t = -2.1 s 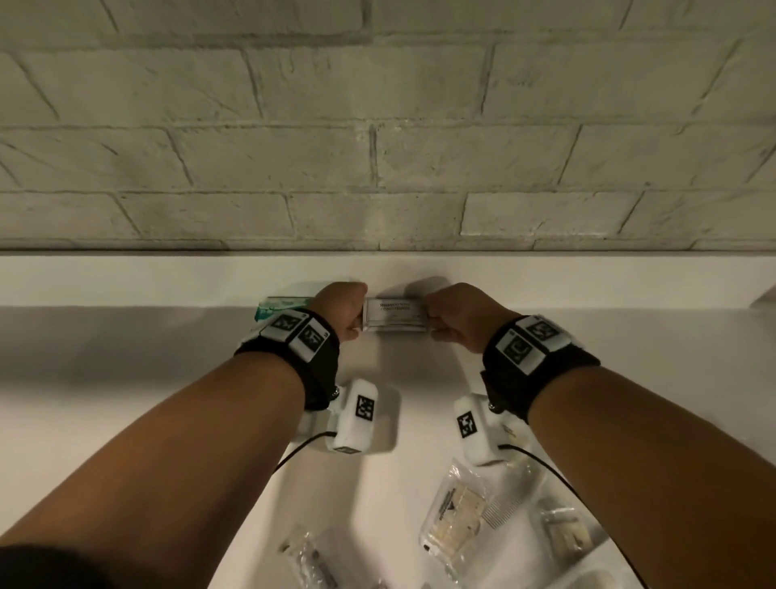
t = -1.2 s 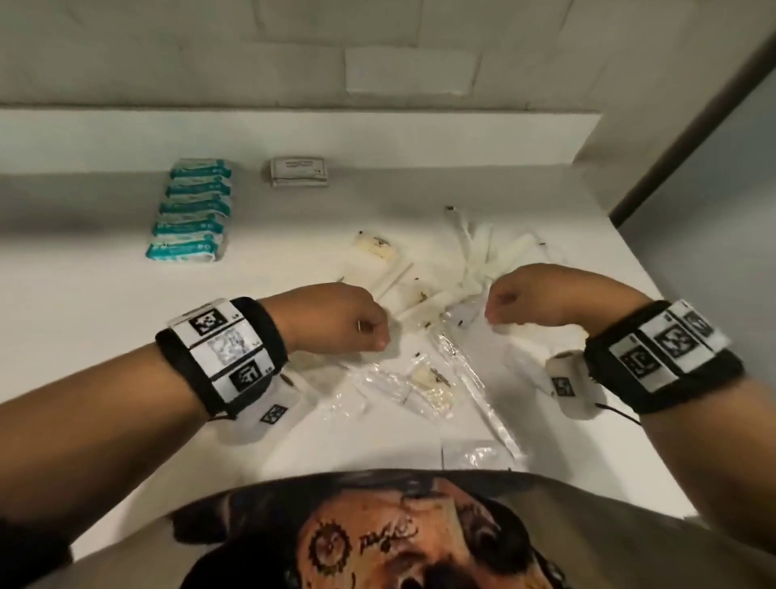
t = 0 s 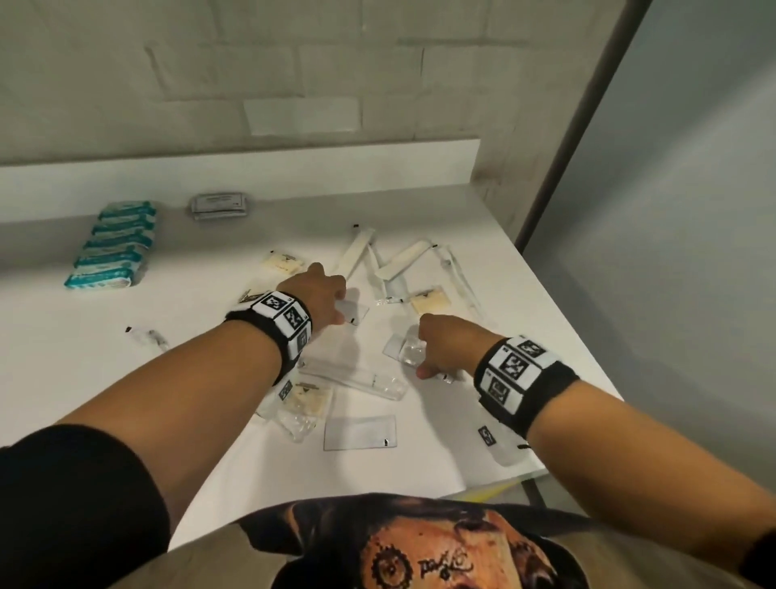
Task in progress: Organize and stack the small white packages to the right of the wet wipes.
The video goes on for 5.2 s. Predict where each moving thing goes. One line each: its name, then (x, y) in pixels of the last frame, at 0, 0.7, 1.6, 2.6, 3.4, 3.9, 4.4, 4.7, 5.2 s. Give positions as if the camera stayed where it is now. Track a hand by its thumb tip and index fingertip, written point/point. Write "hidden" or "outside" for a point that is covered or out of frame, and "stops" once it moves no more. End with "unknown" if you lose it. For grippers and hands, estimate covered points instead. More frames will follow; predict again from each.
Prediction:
bunch of small white sachets: (410, 350) (401, 287) (362, 295) (300, 250) (244, 240) (196, 271) (252, 236) (227, 236) (201, 251)
few small white sachets: (352, 312) (359, 407) (380, 416) (194, 261) (170, 266) (167, 260) (186, 266) (174, 267) (168, 244)
left hand: (344, 317)/(339, 298) (354, 414)/(359, 397) (366, 432)/(354, 422) (222, 277)/(227, 266) (184, 275)/(210, 262) (196, 271)/(220, 274) (208, 287)/(197, 267) (184, 263)/(195, 270) (201, 276)/(196, 251)
right hand: (420, 374)/(424, 342) (412, 301)/(423, 286) (369, 311)/(387, 301) (282, 231)/(286, 232) (235, 240)/(234, 221) (170, 279)/(170, 244) (236, 235)/(230, 228) (218, 245)/(225, 235) (199, 269)/(196, 252)

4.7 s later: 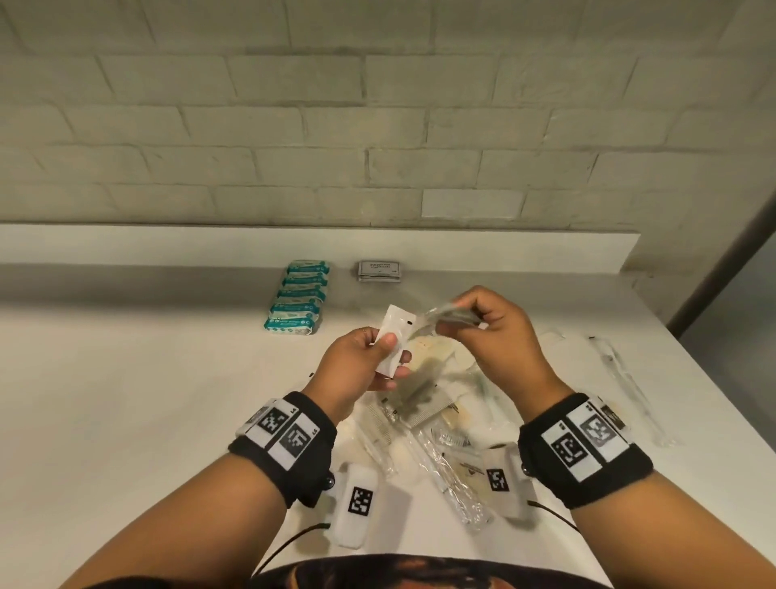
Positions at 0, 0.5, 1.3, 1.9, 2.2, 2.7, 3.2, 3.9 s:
bunch of small white sachets: (446, 318) (412, 325) (415, 333) (394, 364) (391, 359) (366, 283) (384, 295) (380, 291)
few small white sachets: (394, 338) (393, 318) hidden hidden hidden hidden hidden hidden
left hand: (395, 333)/(400, 340) (407, 347)/(403, 323) (389, 310)/(390, 283) (409, 344)/(423, 334) (410, 317)/(429, 309) (372, 259)/(376, 266) (383, 291)/(375, 276) (373, 303)/(370, 295)
right hand: (437, 325)/(445, 317) (412, 342)/(408, 325) (405, 330)/(412, 312) (388, 392)/(367, 281) (382, 375)/(355, 288) (372, 293)/(370, 296) (392, 295)/(398, 300) (389, 303)/(392, 298)

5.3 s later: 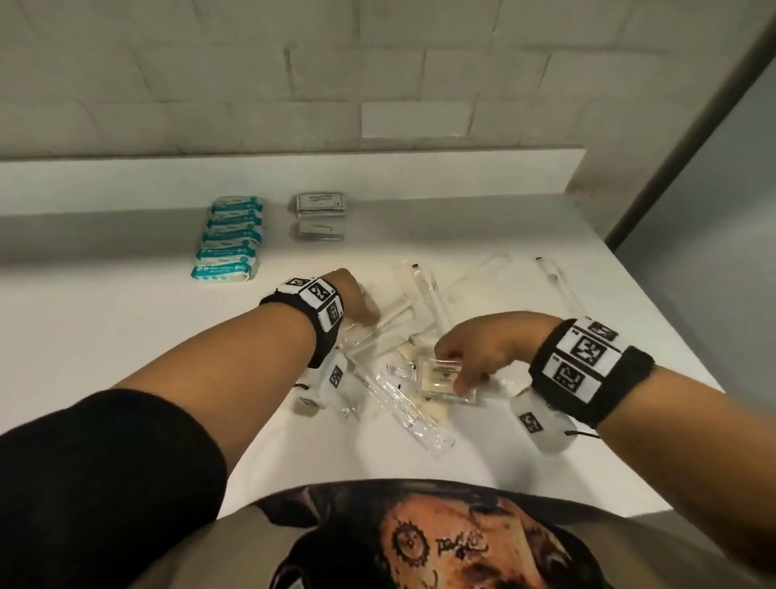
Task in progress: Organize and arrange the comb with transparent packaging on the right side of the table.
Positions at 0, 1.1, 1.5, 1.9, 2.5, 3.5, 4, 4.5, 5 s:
bunch of beige packets in clear wrap: (444, 379) (526, 330) (520, 321) (453, 276) (377, 294) (258, 292) (243, 285) (234, 276) (256, 270)
left hand: (378, 322)/(354, 308) (409, 356)/(422, 318) (426, 357)/(407, 341) (465, 260)/(471, 257) (391, 267)/(404, 279) (274, 293)/(283, 284) (249, 282)/(255, 272) (271, 284)/(260, 270) (285, 287)/(266, 258)
right hand: (456, 392)/(455, 378) (536, 344)/(544, 313) (528, 340)/(533, 312) (460, 276)/(458, 269) (454, 273)/(453, 282) (342, 260)/(347, 267) (277, 254)/(288, 267) (298, 281)/(286, 284) (289, 267)/(280, 246)

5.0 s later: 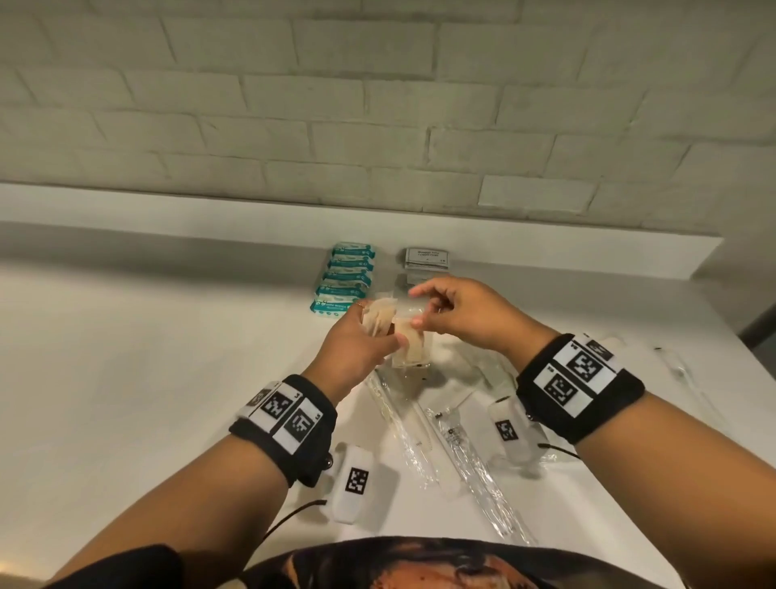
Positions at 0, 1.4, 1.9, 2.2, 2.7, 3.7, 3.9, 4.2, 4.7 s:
bunch of beige packets in clear wrap: (380, 317) (355, 317) (352, 312) (370, 317) (362, 330) (363, 332) (410, 355) stops
left hand: (404, 337)/(389, 307) (382, 313)/(384, 316) (389, 323)/(388, 307) (401, 341)/(389, 323) (377, 330)/(383, 324) (389, 346)/(388, 335) (382, 333)/(389, 333) (319, 307)/(369, 324) (375, 337)/(377, 320)
right hand: (413, 320)/(407, 299) (411, 324)/(407, 316) (413, 331)/(422, 324) (422, 323)/(424, 320) (442, 307)/(438, 314) (403, 315)/(402, 318) (422, 300)/(422, 307) (409, 306)/(413, 312) (378, 327)/(384, 328)

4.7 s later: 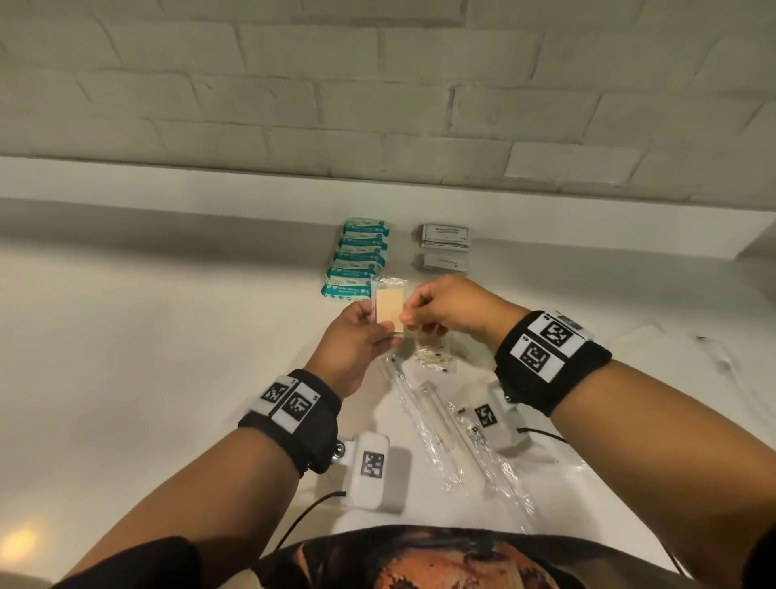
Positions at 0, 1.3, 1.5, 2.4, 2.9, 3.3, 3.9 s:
bunch of beige packets in clear wrap: (433, 349) (436, 341) (432, 337) (425, 323) (433, 328) (432, 330) (435, 308)
left hand: (394, 327)/(396, 308) (422, 333)/(414, 324) (421, 352)/(415, 341) (415, 345)/(412, 333) (450, 363)/(421, 293) (427, 347)/(430, 299) (433, 307)/(429, 309)
right hand: (398, 317)/(404, 317) (427, 303)/(440, 307) (444, 310)/(471, 324) (430, 346)/(438, 320) (437, 348)/(438, 316) (439, 342)/(440, 324) (458, 289)/(459, 305)

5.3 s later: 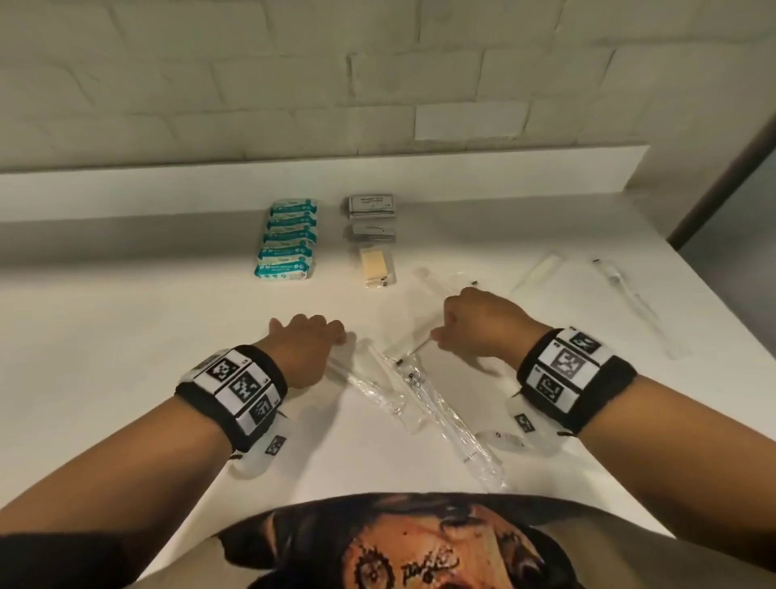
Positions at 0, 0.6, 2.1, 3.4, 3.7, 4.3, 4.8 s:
toothbrush in clear wrapper: (449, 419) (500, 323) (541, 266) hidden hidden hidden hidden
toothbrush in clear wrapper: (361, 384) (414, 298) (562, 297) (482, 203) (489, 163) (463, 226) (451, 212)
toothbrush in clear wrapper: hidden hidden (552, 316) (478, 257) (490, 233) (492, 241) (464, 220)
left hand: (312, 360)/(345, 340) (389, 325)/(375, 318) (505, 294)/(499, 290) (438, 231)/(440, 226) (452, 134)/(451, 134) (443, 248)/(440, 241) (457, 252)/(442, 236)
right hand: (429, 332)/(448, 331) (480, 332)/(487, 320) (571, 271)/(564, 261) (504, 237)/(493, 234) (510, 236)/(511, 237) (496, 250)/(489, 242) (465, 248)/(460, 228)

